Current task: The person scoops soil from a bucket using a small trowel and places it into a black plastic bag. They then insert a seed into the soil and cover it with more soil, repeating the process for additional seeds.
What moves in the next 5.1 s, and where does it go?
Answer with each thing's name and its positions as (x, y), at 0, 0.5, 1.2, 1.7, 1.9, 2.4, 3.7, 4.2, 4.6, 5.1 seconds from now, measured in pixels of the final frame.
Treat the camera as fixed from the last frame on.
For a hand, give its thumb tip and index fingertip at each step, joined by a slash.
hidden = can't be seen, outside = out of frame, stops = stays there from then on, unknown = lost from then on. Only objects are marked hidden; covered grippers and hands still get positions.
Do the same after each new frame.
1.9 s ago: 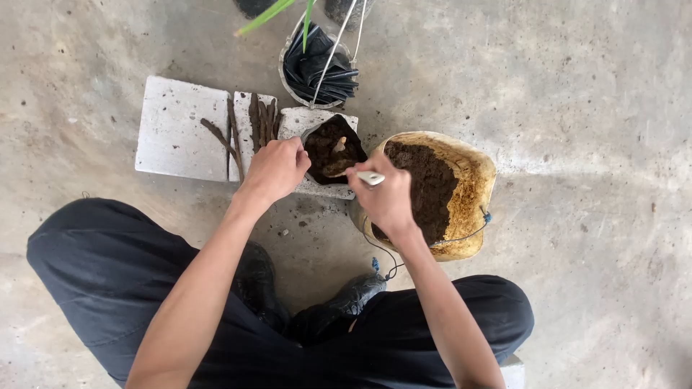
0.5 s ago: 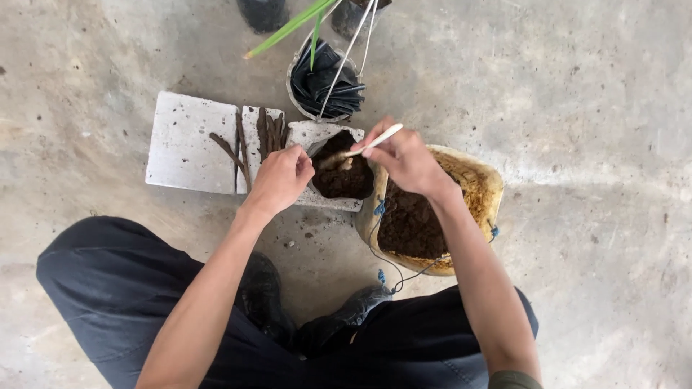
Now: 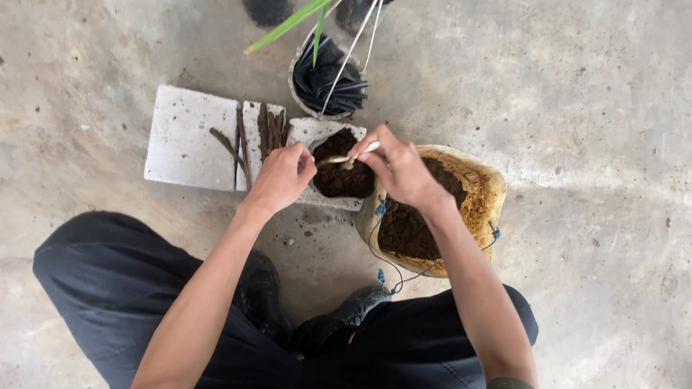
small white plastic trowel: (348, 158) (353, 147) (360, 154) (359, 163) (370, 160) (376, 181) (367, 156) (335, 154) (331, 155) (338, 153)
left hand: (310, 161)/(306, 171) (311, 160)/(305, 170) (309, 157)/(306, 168) (312, 167)/(306, 174) (311, 168)/(307, 176) stops
right hand: (357, 156)/(360, 150) (366, 149)/(371, 143) (364, 160)/(370, 154) (363, 169)/(365, 162) (378, 165)/(378, 161) (367, 179)/(373, 176) (370, 163)/(369, 157) (343, 151)/(336, 154) (336, 156)/(330, 158) (343, 152)/(343, 152)

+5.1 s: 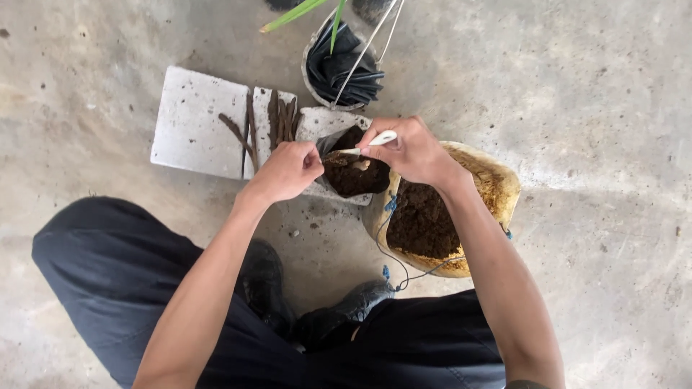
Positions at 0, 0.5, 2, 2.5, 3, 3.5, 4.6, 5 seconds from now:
small white plastic trowel: (356, 151) (361, 151) (355, 139) (364, 139) (371, 174) (380, 177) (378, 187) (369, 178)
right hand: (361, 151)/(361, 151) (365, 152)/(365, 150) (364, 143)/(357, 146) (373, 143)/(373, 143) (373, 192)/(375, 198) (384, 174)/(389, 180) (378, 175)/(399, 192) (371, 172)/(396, 190)

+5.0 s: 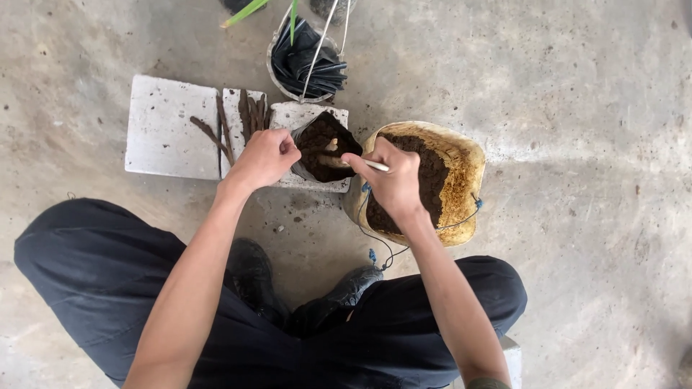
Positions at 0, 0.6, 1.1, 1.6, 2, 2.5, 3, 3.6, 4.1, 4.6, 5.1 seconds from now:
small white plastic trowel: (347, 162) (339, 167) (331, 164) (343, 171) (361, 152) (351, 135) (326, 131) (343, 117) (338, 124) (324, 123) (313, 124)
right hand: (349, 156)/(374, 171) (346, 159)/(355, 180) (340, 156)/(345, 185) (350, 166)/(364, 185) (365, 158)/(368, 157) (358, 139)/(355, 138) (331, 134)/(329, 129) (343, 118)/(350, 115) (341, 128)/(347, 123) (326, 133)/(326, 130) (315, 130)/(314, 130)

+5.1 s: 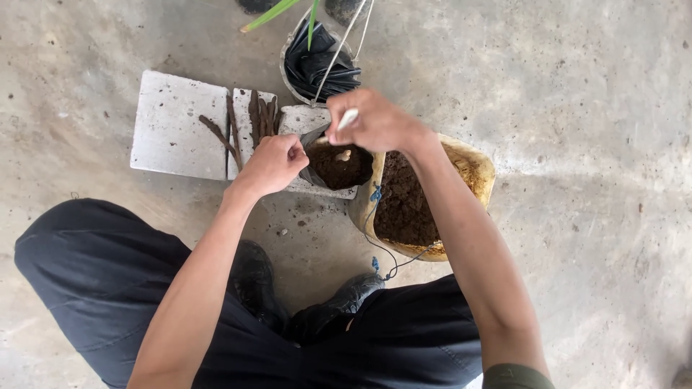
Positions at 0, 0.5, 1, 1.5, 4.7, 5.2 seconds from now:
small white plastic trowel: (329, 134) (357, 141) (369, 171) (388, 179) (437, 172) (436, 172)
left hand: (302, 160)/(299, 167) (301, 160)/(299, 168) (306, 156)/(302, 164) (254, 118)/(272, 148) unknown
right hand: (331, 139)/(330, 140) (359, 140)/(358, 135) (363, 163)/(377, 172) (389, 178)/(396, 183) (441, 184)/(437, 189) (440, 181)/(438, 185)

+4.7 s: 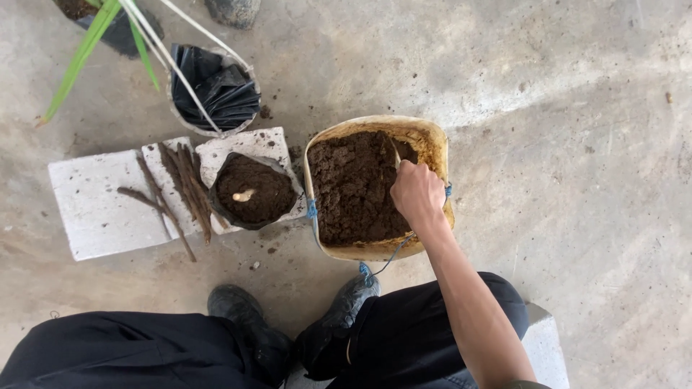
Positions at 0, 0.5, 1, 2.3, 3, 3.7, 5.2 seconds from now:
small white plastic trowel: (398, 159) (398, 158) (393, 158) (375, 158) (384, 170) (408, 184) (300, 187)
right hand: (404, 172)/(405, 177) (404, 167)/(406, 172) (403, 164)/(399, 174) (375, 159)/(371, 164) (391, 178)/(387, 173) (416, 194)/(414, 188) (304, 193)/(322, 193)

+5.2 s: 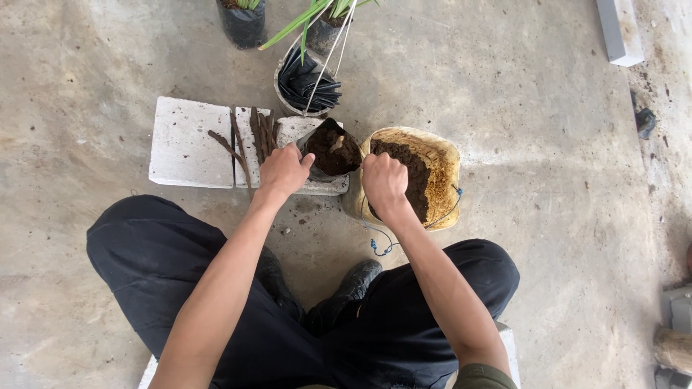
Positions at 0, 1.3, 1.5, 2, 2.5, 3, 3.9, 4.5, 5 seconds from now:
small white plastic trowel: (361, 161) hidden hidden (413, 174) (409, 177) (380, 176) (394, 172) (397, 168) (400, 161)
left hand: (310, 157)/(300, 161) (328, 213)/(315, 212) (370, 217)/(354, 210) (372, 209)/(356, 219) (366, 219)/(354, 230) (377, 221)/(362, 232) (375, 220)/(359, 229) stops
right hand: (365, 165)/(375, 170) (445, 184)/(442, 187) (438, 180)/(435, 185) (413, 179)/(408, 187) (411, 179)/(404, 181) (385, 181)/(378, 180) (400, 173)/(398, 171) (404, 169)/(401, 169) (407, 167)/(403, 165)

